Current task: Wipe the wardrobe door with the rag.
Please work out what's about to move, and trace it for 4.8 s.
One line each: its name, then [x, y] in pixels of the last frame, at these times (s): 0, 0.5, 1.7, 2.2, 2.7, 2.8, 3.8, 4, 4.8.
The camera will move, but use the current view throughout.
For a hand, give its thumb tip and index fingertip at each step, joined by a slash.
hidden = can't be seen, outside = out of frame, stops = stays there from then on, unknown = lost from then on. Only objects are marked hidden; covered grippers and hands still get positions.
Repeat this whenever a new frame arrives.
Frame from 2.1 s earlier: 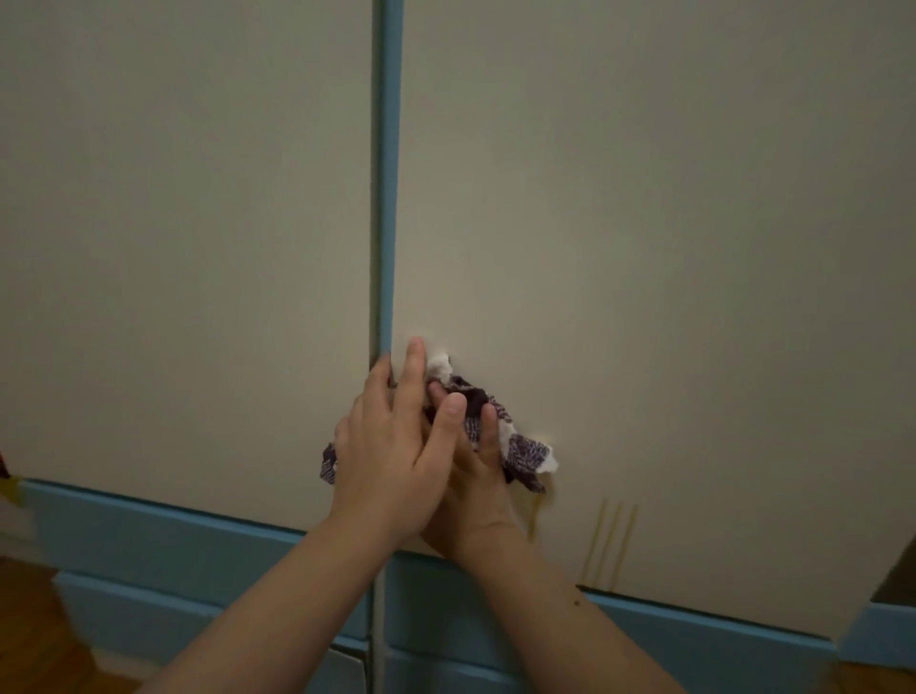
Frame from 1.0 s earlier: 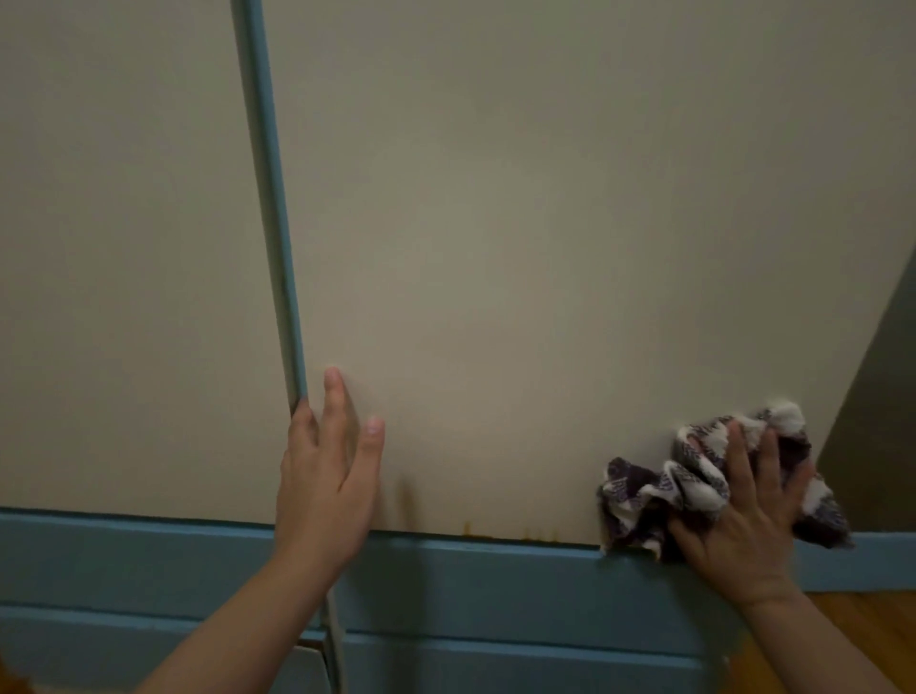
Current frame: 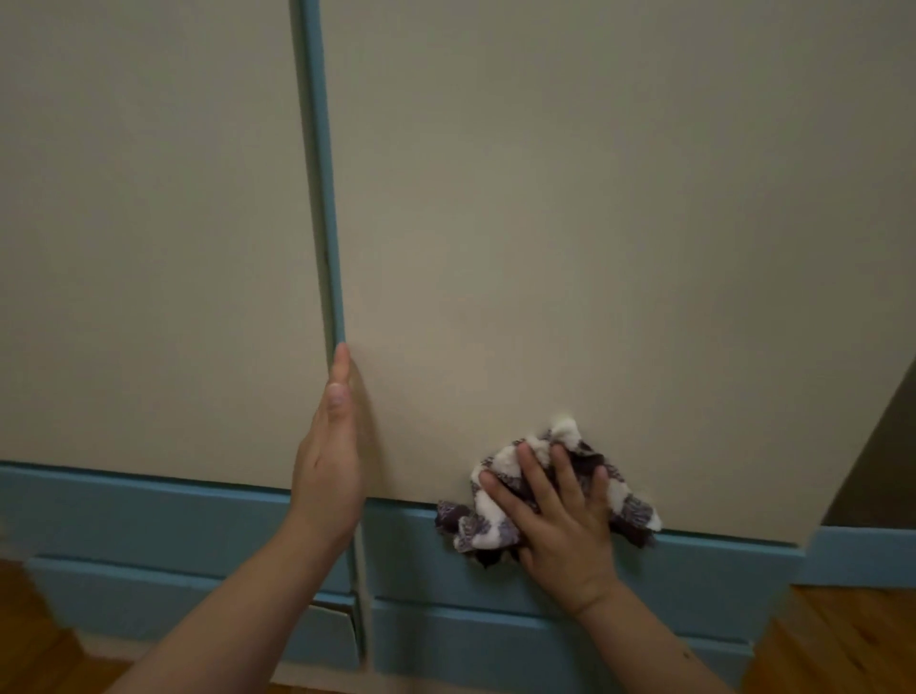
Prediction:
purple and white checkered rag: [547, 495] [416, 469] [418, 440] [535, 358] [764, 367] [727, 335] outside outside outside
left hand: [334, 379]/[345, 339] [344, 373]/[359, 338] [322, 384]/[342, 355] [391, 374]/[382, 318] [368, 252]/[347, 208] [372, 236]/[348, 190] outside outside outside
right hand: [522, 518]/[484, 456] [371, 477]/[357, 469] [364, 473]/[346, 410] [472, 375]/[471, 299] [684, 338]/[825, 284] [652, 305]/[774, 245] [560, 64]/outside outside [387, 56]/outside

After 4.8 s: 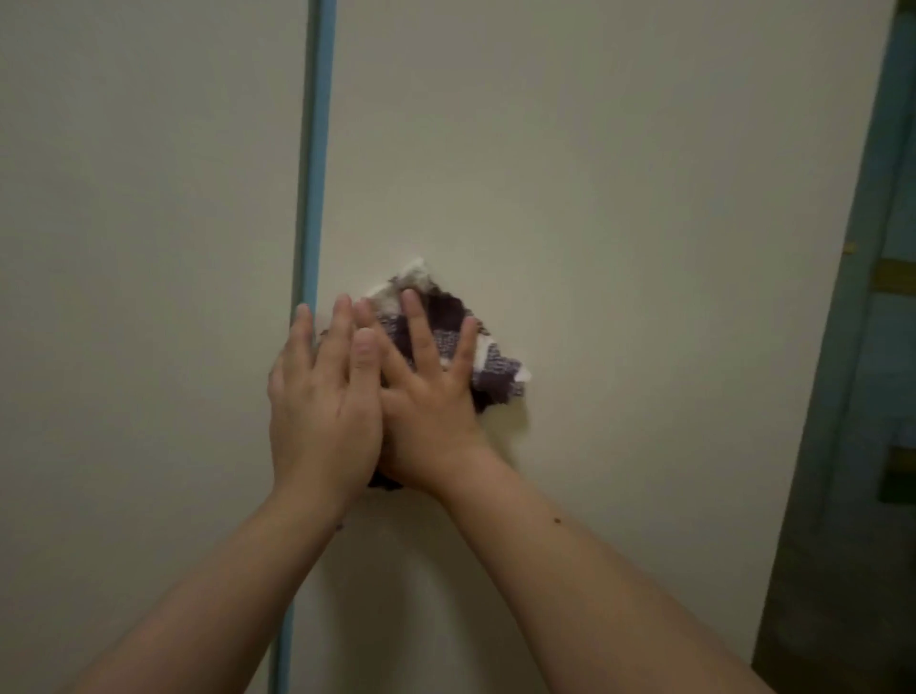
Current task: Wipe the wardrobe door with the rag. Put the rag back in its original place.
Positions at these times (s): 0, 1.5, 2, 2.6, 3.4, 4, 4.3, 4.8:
purple and white checkered rag: [424, 365] [428, 257] [646, 190] [617, 153] outside outside outside outside
left hand: [366, 335]/[340, 287] [413, 258]/[308, 213] [486, 221]/[404, 139] [559, 111]/[479, 43] outside outside outside outside
right hand: [355, 418]/[344, 332] [371, 312]/[328, 230] [583, 194]/[619, 102] [526, 166]/[556, 67] outside outside outside outside

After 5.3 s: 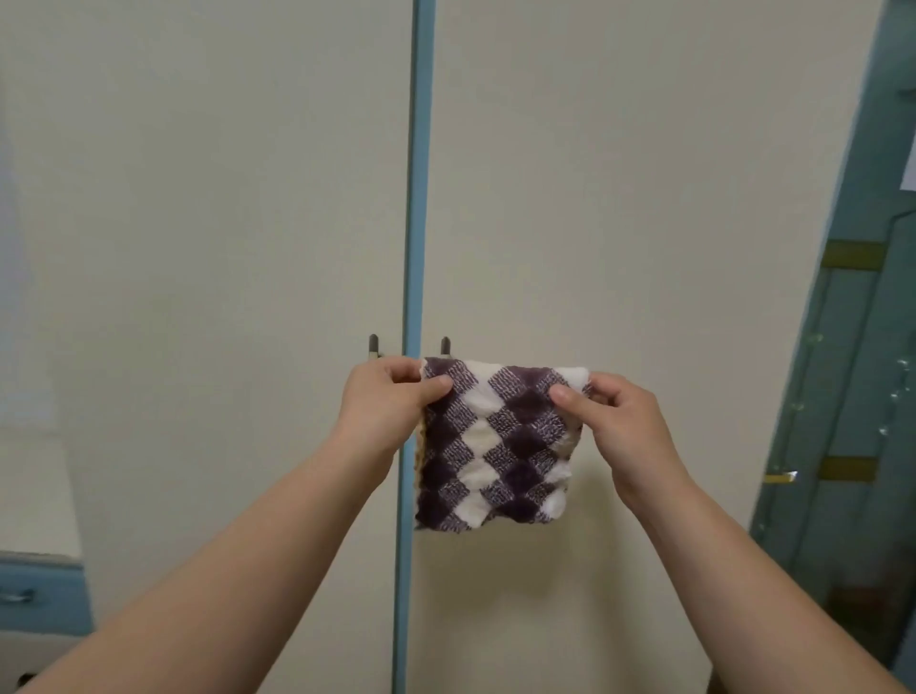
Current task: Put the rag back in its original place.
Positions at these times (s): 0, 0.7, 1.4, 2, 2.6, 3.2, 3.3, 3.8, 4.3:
purple and white checkered rag: [495, 444] [247, 385] outside outside outside [41, 396] [51, 412] [81, 480] [86, 504]
left hand: [452, 377]/[447, 384] [203, 370]/[182, 306] outside outside outside [19, 404]/[37, 358] [28, 419]/[49, 375] [62, 484]/[82, 447] [71, 501]/[85, 464]
right hand: [545, 387]/[549, 393] [280, 382]/[298, 320] [28, 362]/[46, 306] outside [2, 333]/[26, 294] [52, 405]/[84, 366] [59, 418]/[95, 383] [89, 483]/[135, 451] [95, 504]/[139, 475]

